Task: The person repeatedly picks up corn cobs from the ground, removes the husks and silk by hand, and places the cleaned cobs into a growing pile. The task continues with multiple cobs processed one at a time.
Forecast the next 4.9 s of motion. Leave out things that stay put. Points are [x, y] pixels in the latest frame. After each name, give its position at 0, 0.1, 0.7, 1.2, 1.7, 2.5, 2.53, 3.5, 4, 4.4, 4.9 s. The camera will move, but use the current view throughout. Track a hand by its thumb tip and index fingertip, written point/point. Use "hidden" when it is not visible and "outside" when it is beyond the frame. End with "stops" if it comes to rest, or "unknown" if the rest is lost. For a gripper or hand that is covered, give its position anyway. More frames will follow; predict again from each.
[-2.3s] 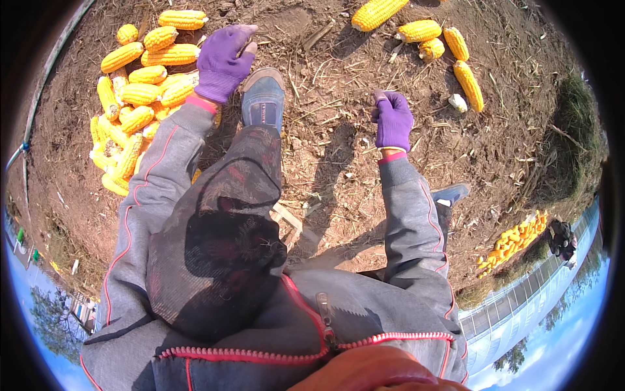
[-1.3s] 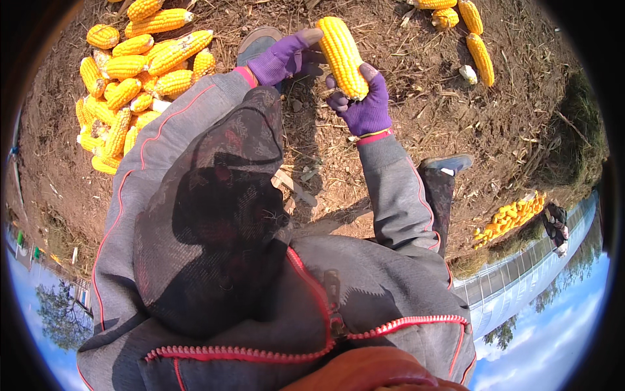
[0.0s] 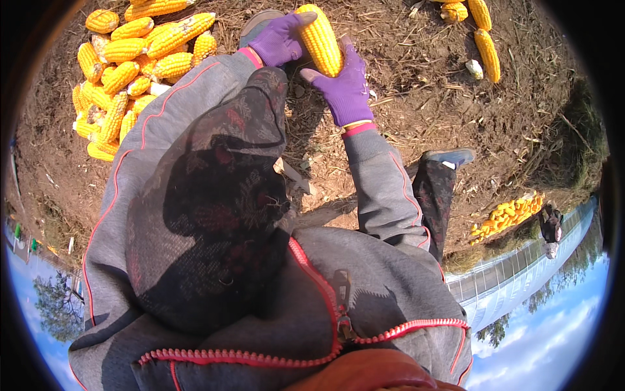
large plump yellow corn cob: [320, 40] [319, 38] [302, 41] [274, 11] [118, 5] [118, 15] stops
medium yellow corn cob with pale tip: outside outside outside outside outside outside outside [330, 51] [332, 50] [323, 45] [319, 56]
left hand: [310, 17]/[320, 19] [312, 15]/[327, 18] [294, 10]/[320, 21] outside [131, 8]/outside [325, 65]/[330, 59] [326, 63]/[331, 57] [326, 73]/[327, 43] [324, 73]/[329, 42] [328, 53]/[334, 36] [325, 72]/[325, 40]
right hand: [321, 58]/[348, 42] [312, 62]/[340, 40] [361, 36]/[347, 38] [347, 70]/[343, 73] [335, 81]/[332, 82] outside outside [353, 39]/[350, 60] [365, 44]/[367, 61] [351, 33]/[346, 35] [345, 36]/[342, 40]

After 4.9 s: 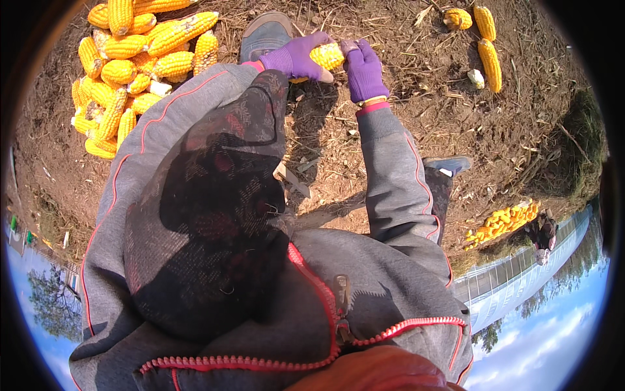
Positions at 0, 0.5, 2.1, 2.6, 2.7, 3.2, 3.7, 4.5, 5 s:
medium yellow corn cob with pale tip: [321, 60] [308, 45] [327, 65] [332, 64] [332, 64] [234, 2] [99, 31] hidden hidden
short stubby yellow corn cob: [457, 19] [457, 19] [457, 19] [453, 14] [452, 15] [395, 101] [426, 216] [442, 294] [434, 266]
left hand: [326, 76]/[328, 44] [310, 33]/[326, 40] [324, 84]/[340, 37] [329, 88]/[350, 41] [330, 90]/[350, 44] [261, 13]/outside [114, 27]/[90, 25] [448, 279]/[456, 235] [416, 245]/[448, 218]
right hand: [348, 40]/[345, 44] [324, 47]/[352, 28] [377, 19]/[367, 20] [433, 13]/[469, 12] [433, 15]/[467, 10] [419, 109]/[400, 83] [418, 222]/[421, 169] [435, 272]/[469, 239] [416, 241]/[425, 219]

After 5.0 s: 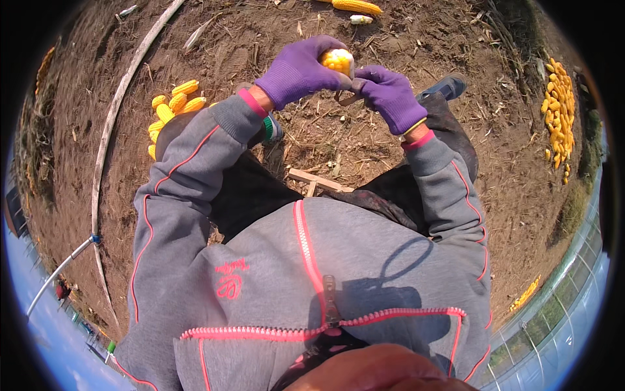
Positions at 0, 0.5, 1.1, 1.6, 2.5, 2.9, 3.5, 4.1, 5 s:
short stubby yellow corn cob: [337, 64] [341, 83] [338, 54] [354, 71] [330, 48] [339, 60] [345, 73] [340, 81] [172, 162]
left hand: [344, 81]/[342, 54] [337, 91]/[349, 63] [334, 42]/[343, 45] [362, 85]/[370, 60] [324, 38]/[343, 49] [333, 50]/[347, 52] [359, 88]/[343, 46] [356, 77]/[343, 66] [178, 154]/[166, 160]
right hand: [350, 84]/[348, 74] [375, 62]/[374, 71] [366, 76]/[367, 79] [382, 65]/[371, 74] [342, 101]/[346, 101] [335, 80]/[349, 81] [350, 75]/[348, 63] [375, 98]/[381, 75] [360, 145]/[363, 135]

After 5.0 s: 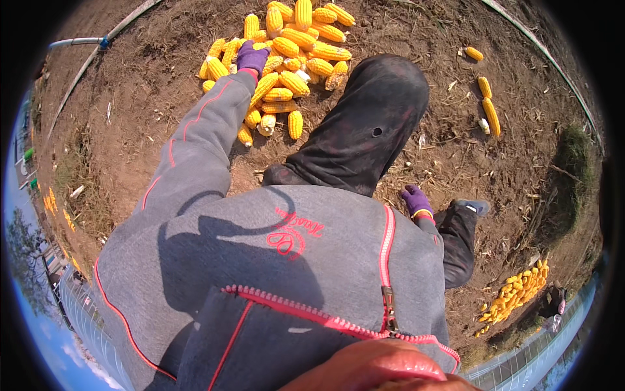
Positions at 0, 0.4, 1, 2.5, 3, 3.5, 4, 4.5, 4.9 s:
tiny whitish corn cob: [484, 126] [484, 126] [484, 126] [480, 125] [464, 121] [449, 103] [448, 102] [458, 101] [453, 105]
left hand: [271, 47]/[254, 40] [266, 62]/[250, 53] [309, 75]/[303, 61] [459, 118]/[454, 114] [451, 123]/[455, 112] [439, 106]/[441, 97] [440, 108]/[442, 100] [444, 104]/[454, 91] [431, 106]/[454, 95]
right hand: [400, 191]/[406, 186] [403, 192]/[407, 188] [416, 186]/[418, 182] [477, 131]/[480, 125] [466, 118]/[451, 119] [446, 118]/[440, 122] [448, 106]/[439, 113] [466, 129]/[460, 123] [456, 112]/[449, 108]

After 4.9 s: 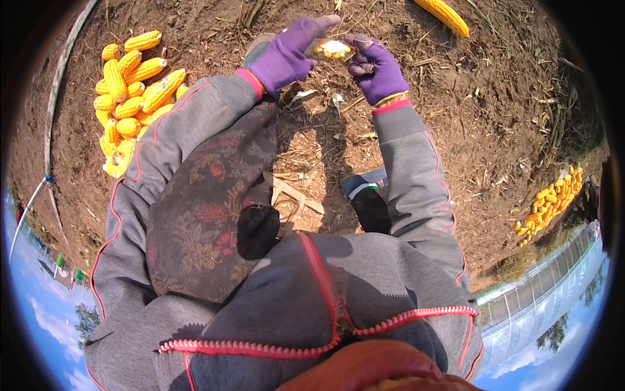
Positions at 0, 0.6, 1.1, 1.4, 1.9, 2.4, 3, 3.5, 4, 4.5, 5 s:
tiny whitish corn cob: [331, 49] [167, 42] [135, 52] [134, 72] stops
long yellow corn cob: [444, 16] [444, 16] [433, 5] [404, 23] [305, 71] [295, 38] [308, 65] [310, 67] [301, 39] [301, 43] [314, 64]
left hand: [317, 56]/[337, 20] [179, 50]/[164, 35] [162, 58]/[146, 41] [271, 26]/[268, 10] [317, 61]/[324, 55] [278, 34]/[292, 27] [298, 94]/[303, 67] [286, 70]/[310, 48] [289, 70]/[280, 22] [278, 61]/[286, 17] [290, 86]/[303, 42]
right hand: [361, 40]/[351, 38] [454, 36]/[473, 35] [434, 20]/[448, 12] [403, 25]/[397, 25] [353, 32]/[346, 27] [335, 49]/[336, 41] [322, 76]/[319, 45] [356, 53]/[367, 37] [338, 87]/[331, 90] [357, 35]/[349, 39] [354, 35]/[351, 34]

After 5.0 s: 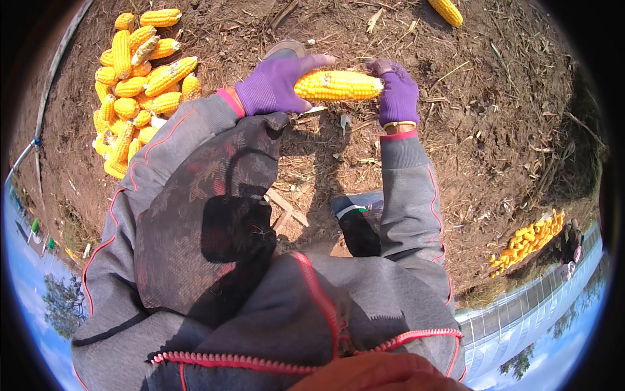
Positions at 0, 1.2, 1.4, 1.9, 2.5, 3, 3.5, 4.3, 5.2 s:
long yellow corn cob: [337, 86] [325, 68] [324, 65] [323, 48] [324, 64] [324, 58] [309, 73] [155, 26] outside
left hand: [305, 100]/[329, 58] [298, 73]/[318, 51] [301, 74]/[314, 55] [301, 70]/[302, 43] [299, 66]/[315, 49] [309, 86]/[309, 53] [289, 80]/[306, 85] [177, 25]/[173, 33] [194, 8]/outside
right hand: [380, 62]/[376, 59] [370, 55]/[372, 58] [348, 52]/[351, 54] [333, 89]/[334, 92] [361, 57]/[361, 54] [376, 51]/[369, 58] [393, 43]/[373, 47] [459, 35]/[458, 36] [420, 12]/[441, 24]

